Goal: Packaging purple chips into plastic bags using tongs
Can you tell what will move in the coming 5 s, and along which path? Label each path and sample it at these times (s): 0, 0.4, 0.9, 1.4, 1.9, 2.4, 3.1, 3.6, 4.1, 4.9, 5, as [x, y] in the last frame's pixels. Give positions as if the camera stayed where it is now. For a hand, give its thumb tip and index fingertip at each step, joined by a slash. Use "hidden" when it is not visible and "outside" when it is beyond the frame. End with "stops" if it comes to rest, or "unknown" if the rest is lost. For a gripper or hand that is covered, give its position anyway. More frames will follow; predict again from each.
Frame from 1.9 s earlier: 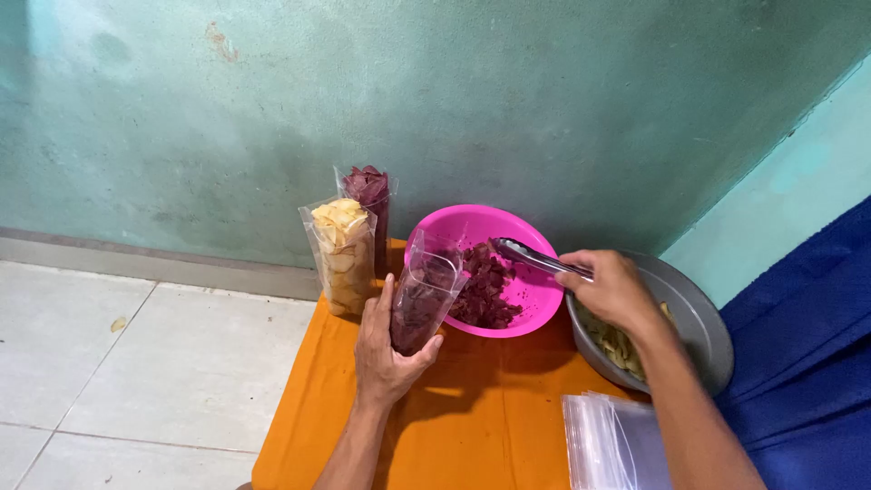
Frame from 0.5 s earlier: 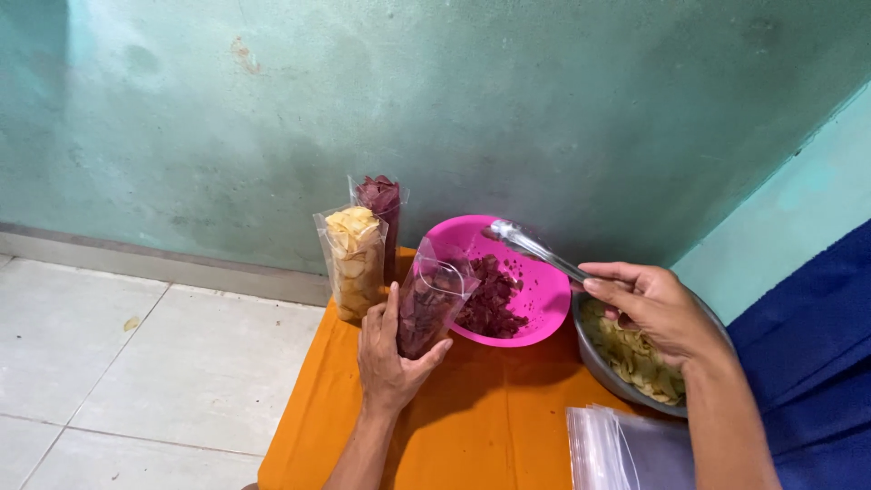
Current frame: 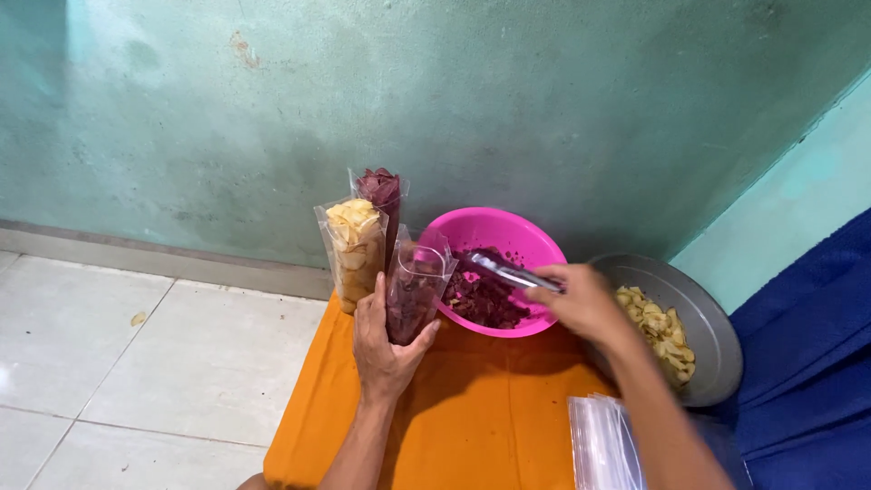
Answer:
clear plastic bag partly filled with purple chips: [416, 289] [423, 288] [428, 289] [426, 290] [429, 289] [417, 289] [423, 290] [427, 290] [426, 292] [508, 353] [509, 359]
metal tongs: [514, 274] [509, 272] [511, 247] [514, 262] [527, 243] [528, 279] [522, 274] [531, 255] [517, 259] [536, 309] [536, 309]
left hand: [437, 326]/[379, 274] [444, 328]/[385, 274] [446, 329]/[393, 275] [445, 326]/[392, 275] [446, 325]/[395, 275] [440, 324]/[384, 273] [444, 324]/[389, 274] [446, 327]/[393, 275] [440, 328]/[393, 278] [472, 410]/[429, 336] [477, 396]/[436, 323]
right hand: [524, 303]/[529, 282] [522, 295]/[522, 279] [557, 278]/[555, 250] [523, 276]/[531, 275] [576, 276]/[568, 260] [545, 311]/[549, 283] [535, 295]/[537, 277] [575, 283]/[573, 267] [548, 283]/[549, 265] [487, 367]/[526, 311] [481, 377]/[504, 339]

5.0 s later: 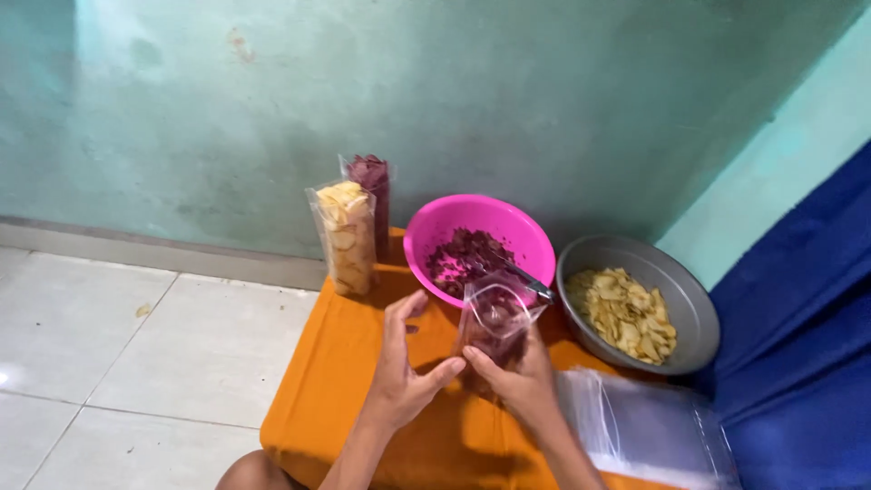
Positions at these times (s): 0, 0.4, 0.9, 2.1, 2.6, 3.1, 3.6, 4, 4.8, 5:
clear plastic bag partly filled with purple chips: [494, 329] [489, 333] [492, 325] [491, 325] [491, 325] [495, 336] [494, 327] [489, 326] [408, 281] [417, 274]
metal tongs: [517, 276] [517, 276] [517, 276] [517, 276] [517, 276] [517, 276] [517, 276] [517, 276] [517, 276] [501, 269]
left hand: [461, 360]/[423, 294] [522, 359]/[489, 292] [505, 377]/[472, 326] [500, 378]/[473, 331] [498, 380]/[473, 332] [492, 374]/[475, 331] [474, 367]/[452, 317] [507, 357]/[473, 289] [448, 316]/[392, 266] [447, 317]/[397, 259]
right hand: [467, 347]/[489, 312] [457, 380]/[490, 343] [465, 378]/[489, 335] [469, 382]/[489, 346] [467, 384]/[488, 346] [466, 389]/[493, 352] [460, 375]/[491, 339] [463, 383]/[489, 337] [507, 319]/[501, 314] [505, 288]/[514, 260]

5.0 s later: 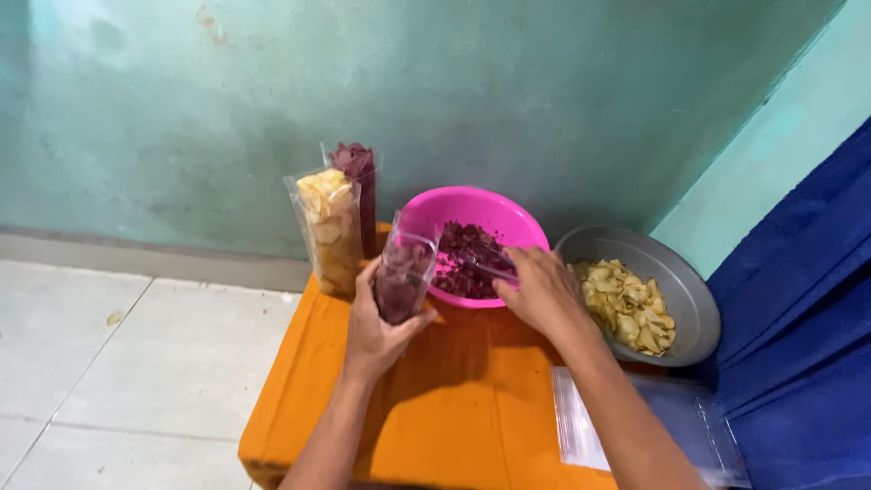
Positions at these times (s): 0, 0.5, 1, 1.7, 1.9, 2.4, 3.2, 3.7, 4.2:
clear plastic bag partly filled with purple chips: [406, 272] [419, 268] [431, 308] [409, 285] [404, 289] [406, 276] stops
metal tongs: [493, 265] [500, 265] [512, 267] [501, 293] [511, 261] [498, 255] [484, 232] [479, 277] [501, 227]
left hand: [438, 317]/[383, 257] [434, 311]/[401, 233] [426, 340]/[419, 264] [431, 327]/[378, 256] [425, 333]/[369, 263] [419, 316]/[375, 260] stops
right hand: [498, 286]/[506, 256] [514, 281]/[518, 287] [537, 286]/[532, 287] [523, 304]/[509, 290] [534, 280]/[523, 257] [513, 274]/[507, 254] [530, 258]/[521, 219] [487, 296]/[484, 263] [544, 259]/[549, 218]

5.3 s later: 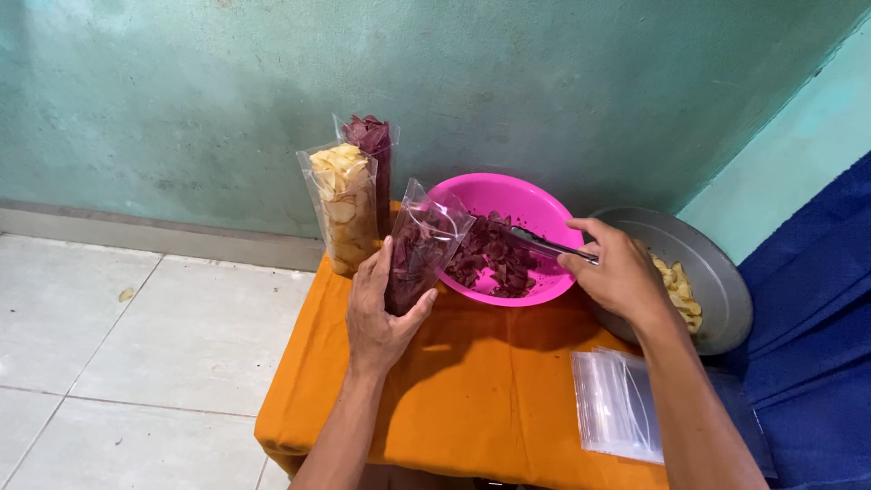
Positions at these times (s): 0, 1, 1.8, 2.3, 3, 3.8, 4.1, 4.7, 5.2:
clear plastic bag partly filled with purple chips: [422, 253] [424, 254] [426, 285] [522, 327] [511, 329] [494, 303] [495, 299] [495, 305] [496, 310]
metal tongs: [547, 246] [520, 213] [520, 270] stops
left hand: [433, 294]/[388, 238] [434, 293]/[390, 241] [459, 328]/[394, 264] [432, 332]/[418, 300] [514, 382]/[490, 297] [495, 357]/[472, 307] stops
right hand: [564, 259]/[563, 224] [579, 240]/[582, 181] [500, 290]/[519, 239] [486, 349]/[524, 299] [477, 389]/[490, 342] [509, 371]/[501, 325] stops

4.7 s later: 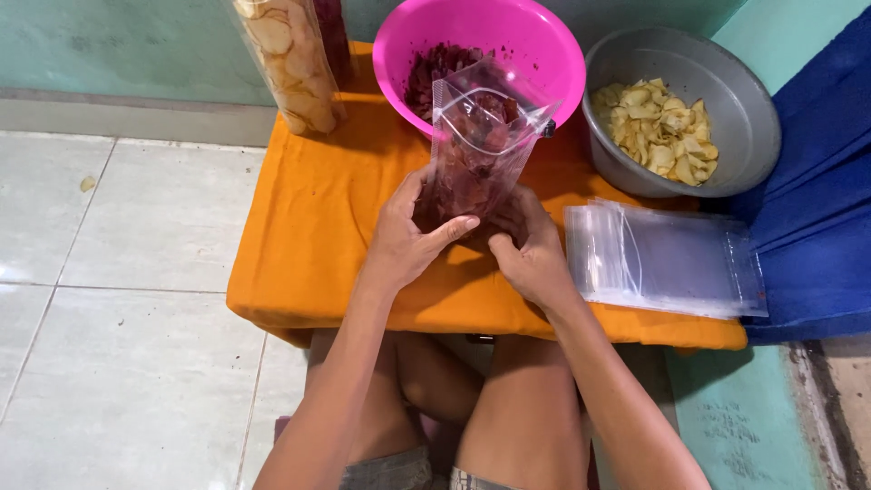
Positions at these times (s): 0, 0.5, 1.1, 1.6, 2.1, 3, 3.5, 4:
clear plastic bag partly filled with purple chips: [478, 157] [479, 162] [472, 164] [477, 154] [464, 148] [477, 148] [456, 162] [459, 161]
left hand: [478, 222]/[452, 164] [476, 220]/[452, 165] [436, 224]/[439, 171] [478, 177]/[427, 74] [488, 142]/[453, 60] [529, 192]/[448, 70] [512, 163]/[436, 27] [501, 141]/[471, 92]
right hand: [488, 233]/[478, 188] [492, 230]/[485, 187] [435, 221]/[477, 154] [445, 223]/[473, 175] [449, 230]/[489, 157] [441, 234]/[496, 154] [450, 237]/[486, 143] [438, 237]/[490, 145]

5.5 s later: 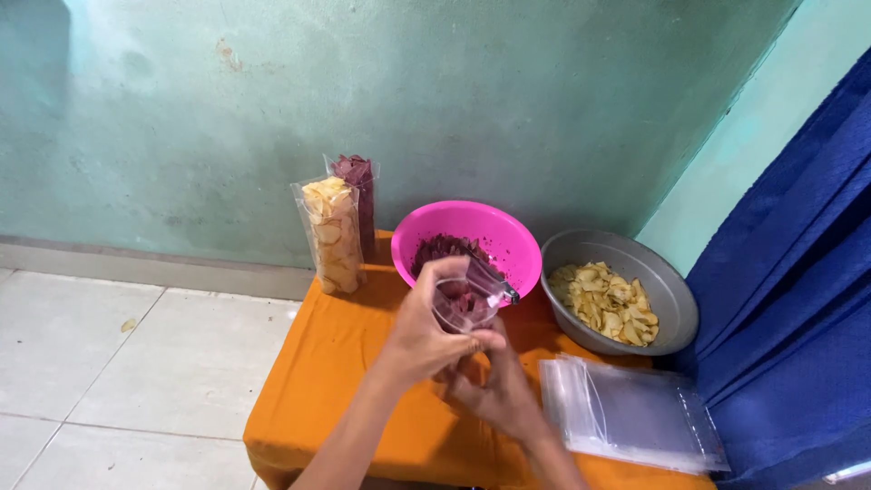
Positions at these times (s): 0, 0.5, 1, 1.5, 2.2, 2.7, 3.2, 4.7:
clear plastic bag partly filled with purple chips: [465, 313] [464, 316] [453, 322] [401, 276] [398, 263] [390, 262] [388, 262] [399, 257]
metal tongs: [486, 276] [486, 276] [486, 276] [486, 276] [486, 257] [497, 257] [468, 251] [463, 204]
left hand: [499, 346]/[467, 265] [460, 352]/[429, 280] [474, 370]/[424, 297] [425, 304]/[407, 262] [418, 289]/[395, 248] [410, 288]/[369, 237] [404, 285]/[370, 237] [400, 283]/[377, 237]
right hand: [439, 377]/[457, 337] [444, 369]/[466, 322] [446, 383]/[463, 342] [479, 343]/[477, 323] [503, 273]/[503, 256] [524, 264]/[529, 278] [497, 264]/[502, 284] [509, 222]/[502, 215]

